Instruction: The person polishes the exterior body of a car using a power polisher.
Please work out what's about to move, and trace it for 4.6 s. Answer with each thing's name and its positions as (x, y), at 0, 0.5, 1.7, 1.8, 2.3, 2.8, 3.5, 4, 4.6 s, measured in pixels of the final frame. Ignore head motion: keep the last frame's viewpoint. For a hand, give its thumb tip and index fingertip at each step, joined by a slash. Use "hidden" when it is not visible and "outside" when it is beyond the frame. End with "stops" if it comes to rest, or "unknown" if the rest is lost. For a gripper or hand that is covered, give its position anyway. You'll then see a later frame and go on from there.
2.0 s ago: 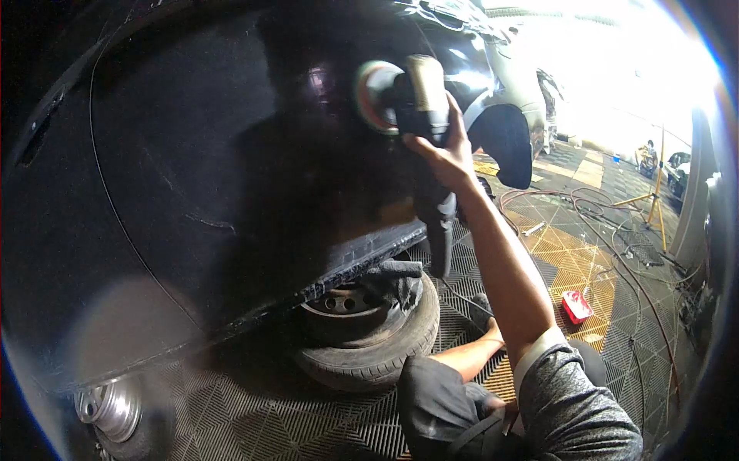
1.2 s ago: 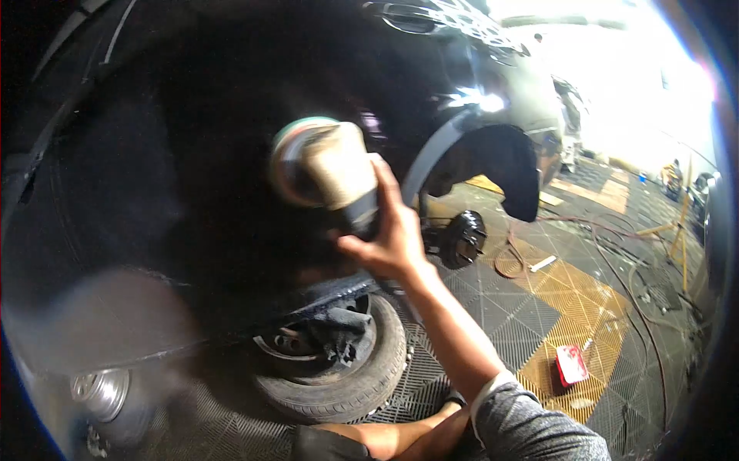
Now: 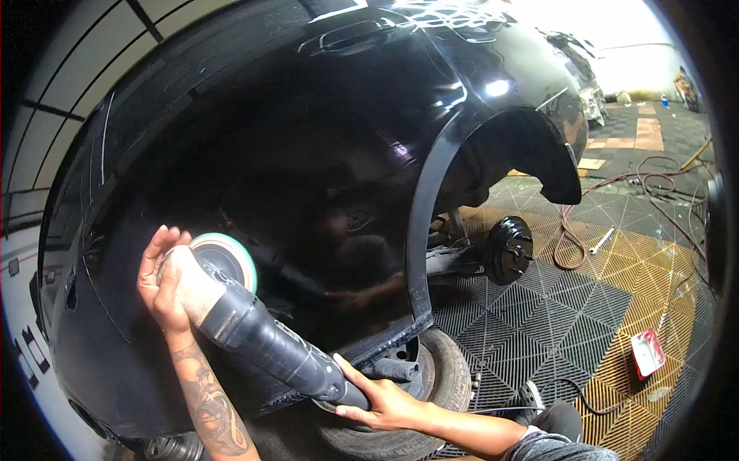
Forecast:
power polisher with green pad: (245, 320) (375, 260) (303, 296) (282, 306) (344, 287) (437, 228) (445, 213) (359, 282) (258, 351)
left hand: (172, 261)/(164, 227) (328, 156)/(342, 149) (235, 216)/(247, 198) (213, 235)/(221, 214) (287, 206)/(304, 186) (434, 128)/(434, 123) (435, 114)/(436, 109) (296, 193)/(318, 185) (177, 317)/(182, 292)
right hand: (339, 411)/(341, 354) (419, 380)/(432, 321) (371, 390)/(378, 330) (370, 394)/(363, 339) (413, 390)/(403, 343) (452, 360)/(446, 323) (464, 348)/(458, 316) (419, 380)/(413, 359) (355, 406)/(351, 388)

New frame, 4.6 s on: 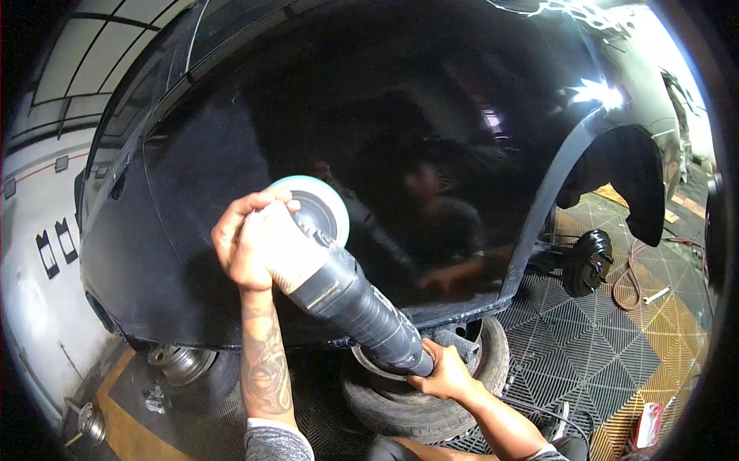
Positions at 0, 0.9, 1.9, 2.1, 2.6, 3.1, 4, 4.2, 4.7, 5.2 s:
power polisher with green pad: (337, 288) (489, 291) (408, 318) (464, 320) (476, 333) (507, 295) (466, 315) (493, 308) (541, 252) (590, 170)
left hand: (252, 223)/(269, 194) (506, 217)/(510, 206) (377, 267)/(388, 244) (472, 273)/(479, 256) (501, 298)/(500, 276) (536, 226)/(536, 210) (475, 272)/(474, 246) (526, 251)/(519, 227) (575, 161)/(569, 148) (583, 58)/(579, 61)
right hand: (410, 376)/(413, 354) (482, 382)/(486, 371) (439, 398)/(442, 381) (474, 397)/(475, 380) (483, 399)/(483, 384) (500, 380)/(502, 367) (480, 392)/(480, 378) (488, 390)/(489, 377) (511, 370)/(510, 352) (568, 320)/(579, 273)

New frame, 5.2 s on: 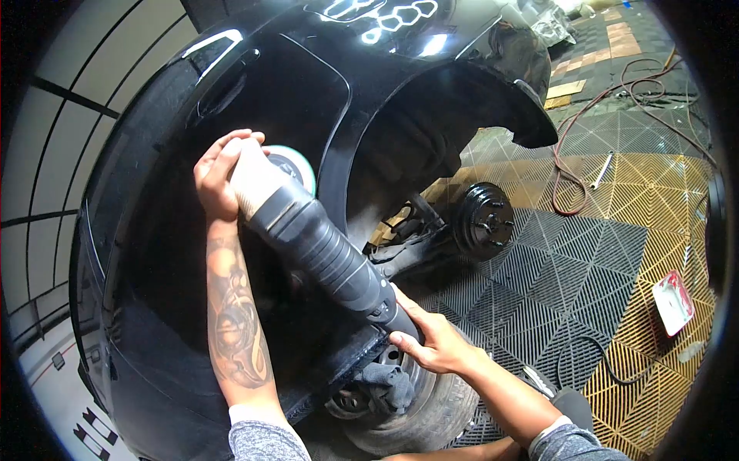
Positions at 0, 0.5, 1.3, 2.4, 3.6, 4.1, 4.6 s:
power polisher with green pad: (298, 227) (341, 162) (328, 209) (338, 280) (348, 319) (350, 290) (349, 193)
left hand: (233, 143)/(250, 132) (286, 70)/(303, 65) (270, 123)/(282, 111) (257, 226)/(270, 209) (265, 294)/(270, 277) (265, 249)/(272, 231) (278, 111)/(287, 105)
right hand: (391, 340)/(392, 288) (415, 291)/(417, 244) (414, 336)/(401, 283) (439, 360)/(436, 344) (443, 369)/(447, 360) (452, 359)/(456, 347) (454, 305)/(458, 298)

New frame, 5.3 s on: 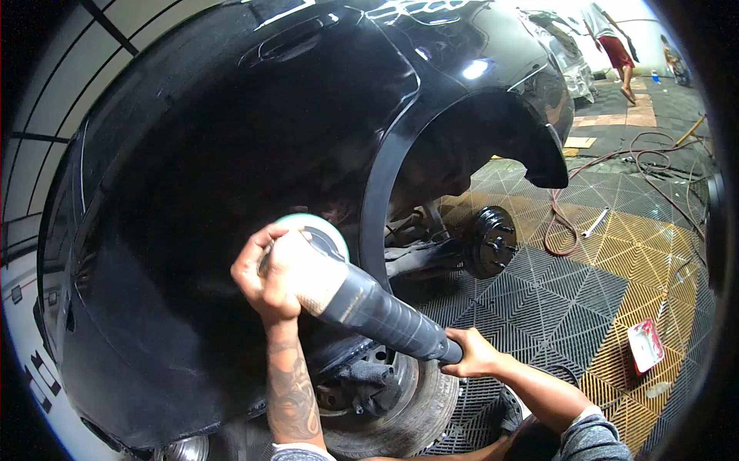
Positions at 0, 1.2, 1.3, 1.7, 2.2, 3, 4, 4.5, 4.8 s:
power polisher with green pad: (351, 296) (409, 132) (389, 136) (394, 126) (427, 128) (255, 223) (277, 275) (363, 229) (307, 262)
left hand: (280, 245)/(288, 229) (391, 40)/(365, 50) (371, 47)/(346, 57) (371, 41)/(352, 54) (405, 49)/(388, 52) (231, 119)/(219, 131) (240, 181)/(226, 191) (347, 123)/(326, 130) (282, 157)/(265, 166)
right hand: (444, 367)/(433, 338) (460, 249)/(474, 199) (447, 262)/(466, 204) (461, 250)/(474, 192) (475, 254)/(489, 201) (329, 348)/(348, 280) (361, 380)/(373, 317) (415, 355)/(434, 288) (387, 378)/(392, 307)

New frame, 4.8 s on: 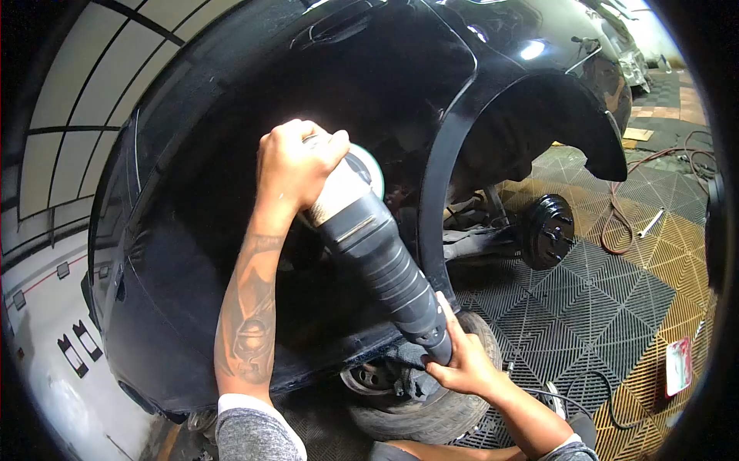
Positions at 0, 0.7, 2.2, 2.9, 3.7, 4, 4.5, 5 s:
power polisher with green pad: (364, 240) (292, 302) (335, 282) (339, 308) (393, 294) (335, 311) (312, 342) (418, 296)
left hand: (340, 135)/(323, 144) (252, 237)/(248, 234) (298, 206)/(289, 204) (296, 246)/(290, 241) (357, 227)/(349, 225) (283, 257)/(278, 252) (263, 304)/(259, 301) (387, 235)/(378, 230)
right hand: (432, 363)/(445, 291) (383, 389)/(376, 334) (409, 373)/(405, 339) (418, 386)/(413, 354) (447, 372)/(445, 346) (414, 379)/(409, 348) (402, 397)/(400, 369) (478, 372)/(474, 341)

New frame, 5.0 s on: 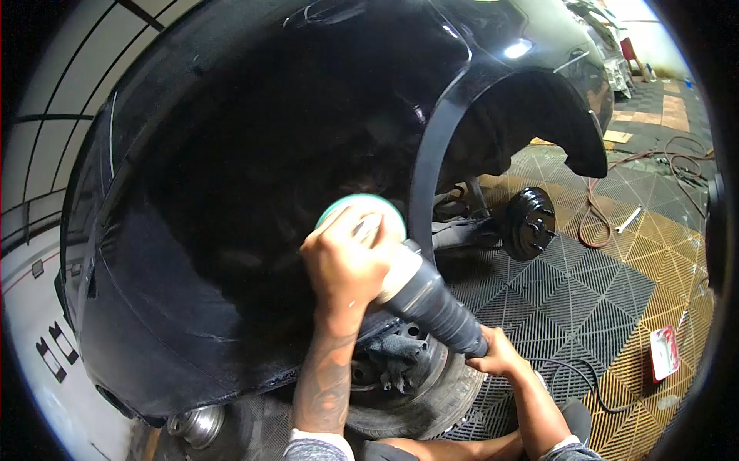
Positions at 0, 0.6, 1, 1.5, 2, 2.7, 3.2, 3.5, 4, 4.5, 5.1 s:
power polisher with green pad: (410, 284) (354, 300) (284, 330) (350, 289) (431, 198) (488, 122) (347, 221) (262, 277) (254, 308) (350, 262) (464, 145)
left hand: (384, 217)/(374, 212) (308, 237)/(299, 233) (227, 288)/(222, 282) (311, 218)/(301, 214) (411, 92)/(397, 95) (474, 36)/(460, 33) (310, 121)/(300, 122) (210, 201)/(206, 198) (205, 249)/(203, 246) (316, 178)/(308, 177) (440, 47)/(424, 51)
right hand: (469, 362)/(463, 331) (420, 374)/(416, 346) (384, 387)/(380, 362) (428, 378)/(425, 349) (486, 327)/(477, 288) (521, 269)/(515, 245) (412, 346)/(408, 313) (358, 366)/(352, 332) (361, 385)/(356, 357) (429, 367)/(427, 336) (519, 288)/(506, 256)

